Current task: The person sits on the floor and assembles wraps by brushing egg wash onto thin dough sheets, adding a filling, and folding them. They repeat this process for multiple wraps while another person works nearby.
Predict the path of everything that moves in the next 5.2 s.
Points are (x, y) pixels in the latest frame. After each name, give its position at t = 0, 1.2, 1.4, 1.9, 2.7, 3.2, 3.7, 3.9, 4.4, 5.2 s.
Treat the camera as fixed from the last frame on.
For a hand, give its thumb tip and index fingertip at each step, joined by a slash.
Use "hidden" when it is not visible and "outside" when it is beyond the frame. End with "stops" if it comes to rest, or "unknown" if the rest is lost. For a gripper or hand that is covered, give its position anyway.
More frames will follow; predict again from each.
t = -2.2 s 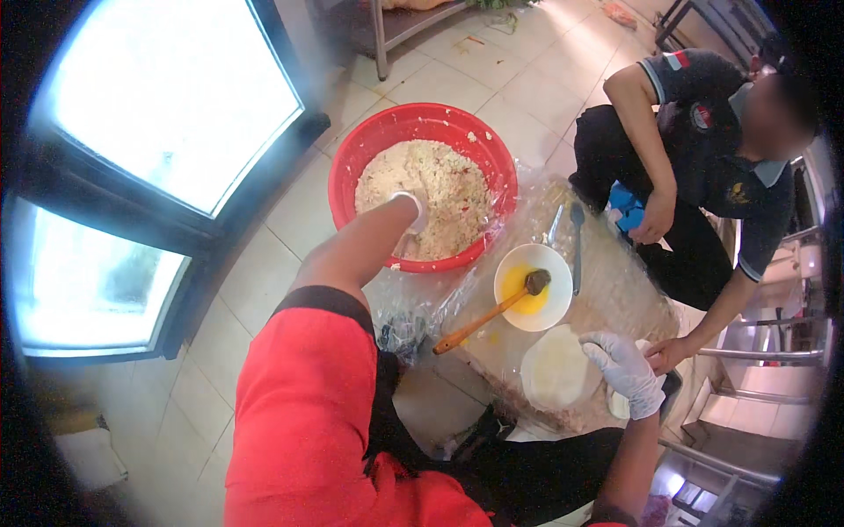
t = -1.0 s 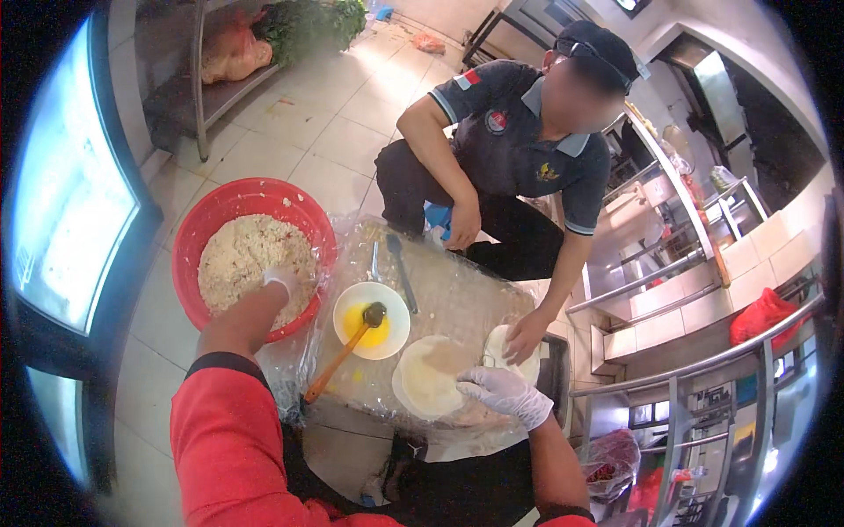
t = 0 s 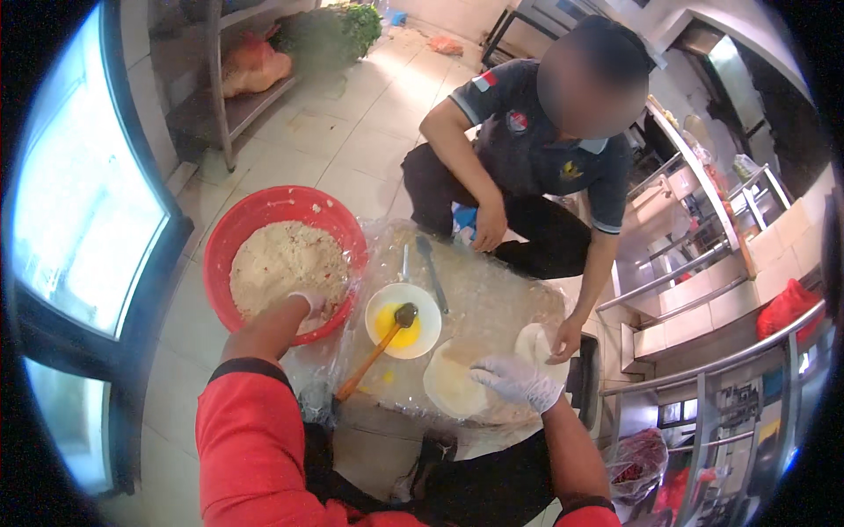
metal spoon: hidden (308, 267) (348, 247) (460, 347) (464, 354) (456, 354) (450, 344) stops
left hand: (316, 310)/(320, 306) (304, 264)/(303, 264) (335, 240)/(335, 243) (452, 334)/(451, 329) (458, 339)/(457, 336) (456, 337)/(455, 334) (440, 328)/(438, 325) (437, 324)/(439, 319) (454, 326)/(448, 332) (449, 331)/(440, 330)
right hand: (478, 373)/(479, 367) (471, 361)/(473, 356) (478, 366)/(480, 360) (485, 367)/(482, 342) (473, 372)/(475, 366) (462, 365)/(462, 361) (466, 370)/(465, 361) (471, 368)/(464, 358) (473, 367)/(475, 363) (472, 369)/(472, 359)

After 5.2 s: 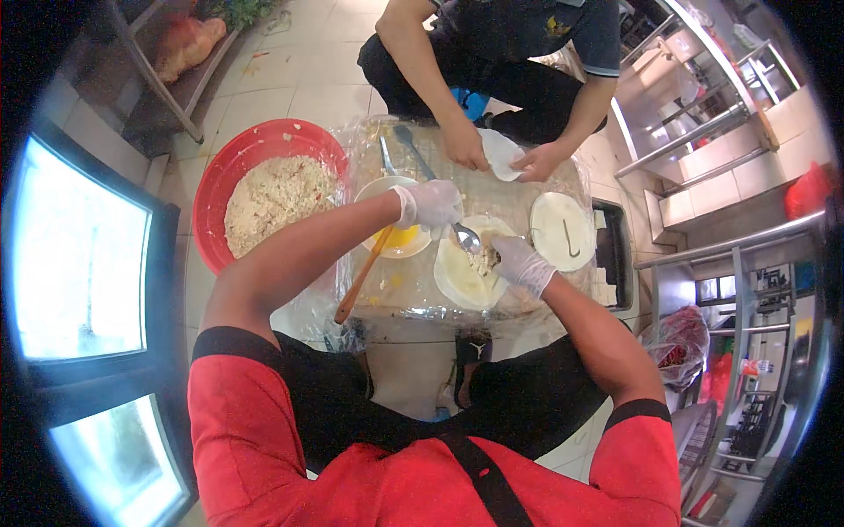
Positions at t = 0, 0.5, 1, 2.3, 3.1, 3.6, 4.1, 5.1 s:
metal spoon: (466, 237) (464, 238) (463, 215) hidden (294, 239) (283, 218) (315, 180) (482, 243)
left hand: (455, 221)/(447, 223) (456, 219)/(449, 228) (442, 193)/(445, 201) (306, 245)/(304, 238) (284, 230)/(287, 234) (272, 216)/(274, 221) (299, 169)/(301, 175) (480, 225)/(469, 225)
right hand: (495, 260)/(492, 248) (499, 254)/(500, 246) (489, 256)/(493, 250) (498, 244)/(499, 239) (495, 242)/(497, 238) (496, 241)/(498, 238) (492, 237)/(497, 234) (491, 260)/(488, 254)

